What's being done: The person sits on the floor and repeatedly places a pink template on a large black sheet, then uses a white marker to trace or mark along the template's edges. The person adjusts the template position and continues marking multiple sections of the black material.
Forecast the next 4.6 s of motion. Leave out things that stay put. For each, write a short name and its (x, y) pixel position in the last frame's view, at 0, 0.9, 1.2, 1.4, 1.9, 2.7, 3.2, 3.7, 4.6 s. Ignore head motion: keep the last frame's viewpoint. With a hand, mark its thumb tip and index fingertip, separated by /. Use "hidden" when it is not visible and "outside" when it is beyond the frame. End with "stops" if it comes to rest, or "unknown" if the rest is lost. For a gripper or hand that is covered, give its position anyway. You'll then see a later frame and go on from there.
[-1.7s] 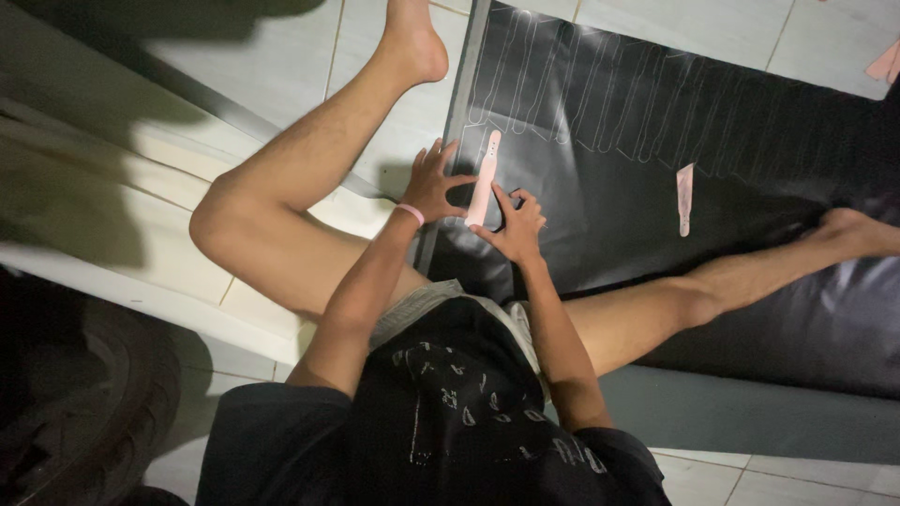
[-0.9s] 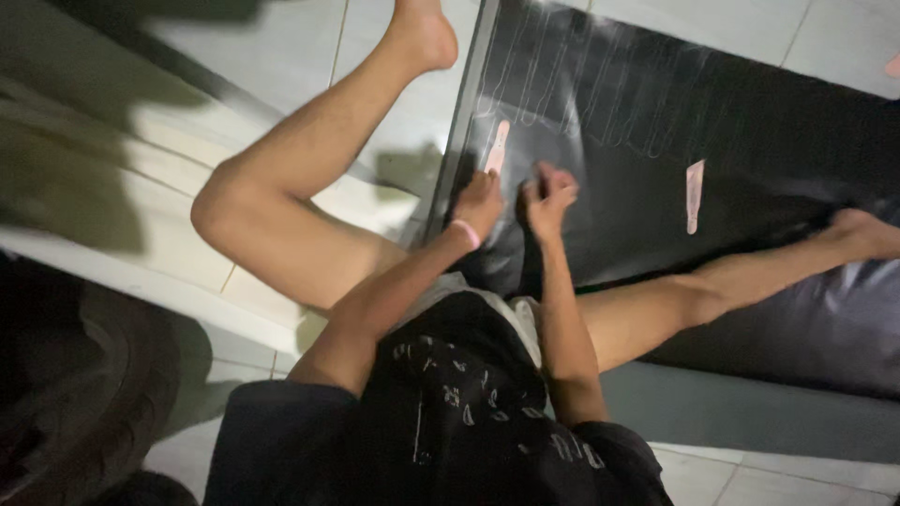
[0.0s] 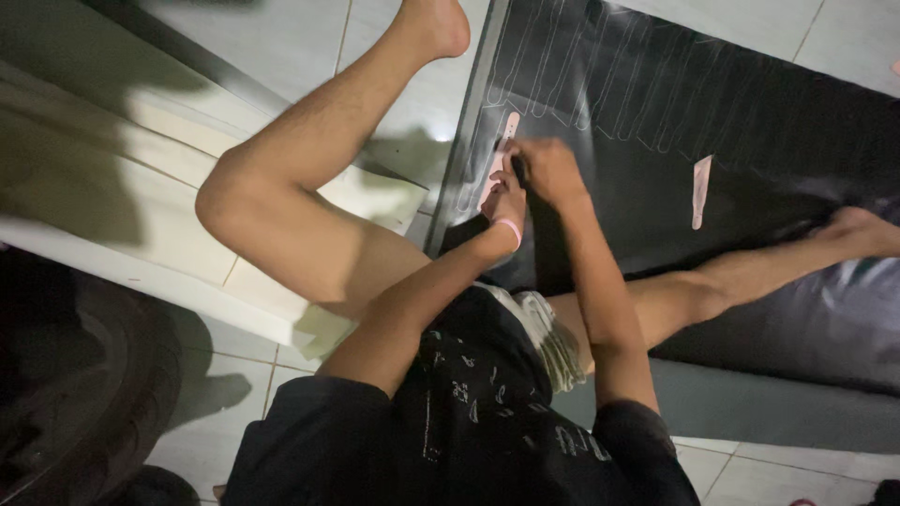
pink strap-shaped template: (499, 159) (496, 166) (496, 163) (496, 166) (498, 166) (497, 162) (491, 160) (521, 178) (518, 168)
marker pen with dark barrel: (517, 167) (509, 199) (488, 221) (492, 226) (521, 145) (522, 133) (608, 186) (553, 197) (551, 189)
left hand: (476, 192)/(502, 164) (477, 204)/(490, 168) (475, 204)/(489, 167) (475, 207)/(487, 171) (480, 200)/(500, 173) (480, 191)/(506, 170) (483, 161)/(486, 153) (502, 182)/(512, 163) (499, 212)/(513, 161)
right hand: (513, 155)/(509, 151) (513, 207)/(502, 193) (499, 233)/(489, 221) (504, 233)/(495, 223) (532, 147)/(526, 142) (537, 131)/(531, 126) (626, 186)/(612, 182) (502, 221)/(531, 175) (499, 214)/(526, 167)

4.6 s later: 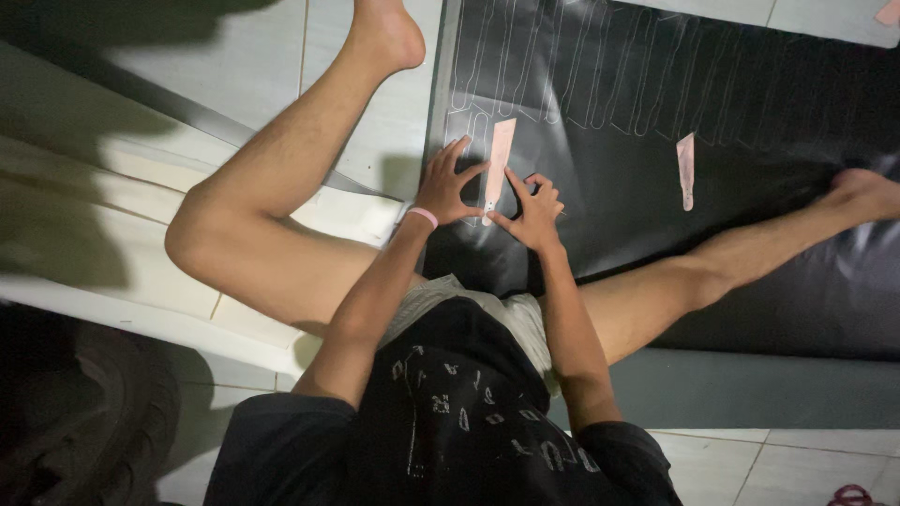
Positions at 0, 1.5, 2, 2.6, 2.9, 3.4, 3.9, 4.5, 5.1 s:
pink strap-shaped template: (496, 170) (500, 166) (499, 162) (496, 170) (497, 169) (497, 169) (496, 168) (470, 155) (517, 200)
marker pen with dark barrel: (533, 187) (490, 213) (504, 119) (521, 137) (496, 232) (505, 213) (505, 208) (559, 192) (601, 189)
left hand: (484, 216)/(491, 163) (478, 206)/(492, 172) (507, 190)/(511, 164) (495, 193)/(502, 162) (484, 216)/(496, 170) (484, 217)/(493, 175) (484, 218)/(505, 177) (472, 162)/(466, 149) (510, 177)/(515, 181)
right hand: (483, 218)/(505, 168) (488, 215)/(487, 212) (513, 118)/(505, 113) (531, 146)/(523, 137) (502, 243)/(495, 234) (515, 222)/(509, 217) (514, 214)/(508, 210) (583, 194)/(571, 191) (630, 180)/(615, 182)

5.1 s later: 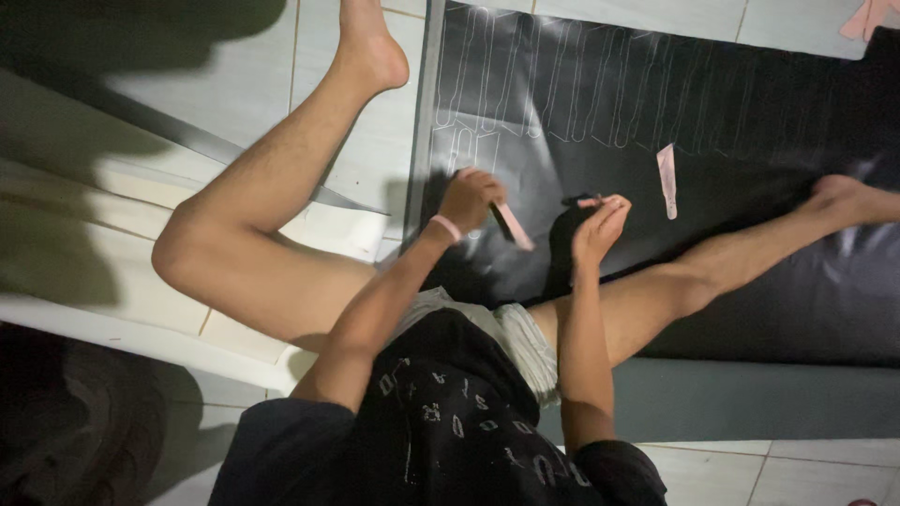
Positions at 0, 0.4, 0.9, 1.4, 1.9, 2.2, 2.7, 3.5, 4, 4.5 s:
pink strap-shaped template: (503, 214) (505, 196) (504, 195) (504, 187) (504, 187) (505, 186) (505, 183) (505, 185) (507, 181) (505, 189)
marker pen with dark barrel: (585, 201) (550, 213) (545, 204) (544, 201) (542, 202) (544, 202) (571, 188) (521, 193) (527, 144) (509, 249)
left hand: (496, 191)/(501, 195) (487, 207)/(494, 185) (491, 235)/(499, 191) (491, 230)/(499, 185) (491, 232)/(500, 191) (493, 233)/(501, 190) (512, 222)/(513, 200) (516, 216)/(511, 192) (518, 188)/(510, 157) (491, 231)/(497, 196)
right hand: (612, 191)/(598, 193) (505, 242)/(526, 195) (496, 234)/(512, 189) (493, 242)/(510, 185) (491, 242)/(511, 185) (490, 241)/(510, 182) (546, 177)/(555, 162) (518, 188)/(508, 183) (531, 141)/(522, 134) (521, 258)/(512, 246)

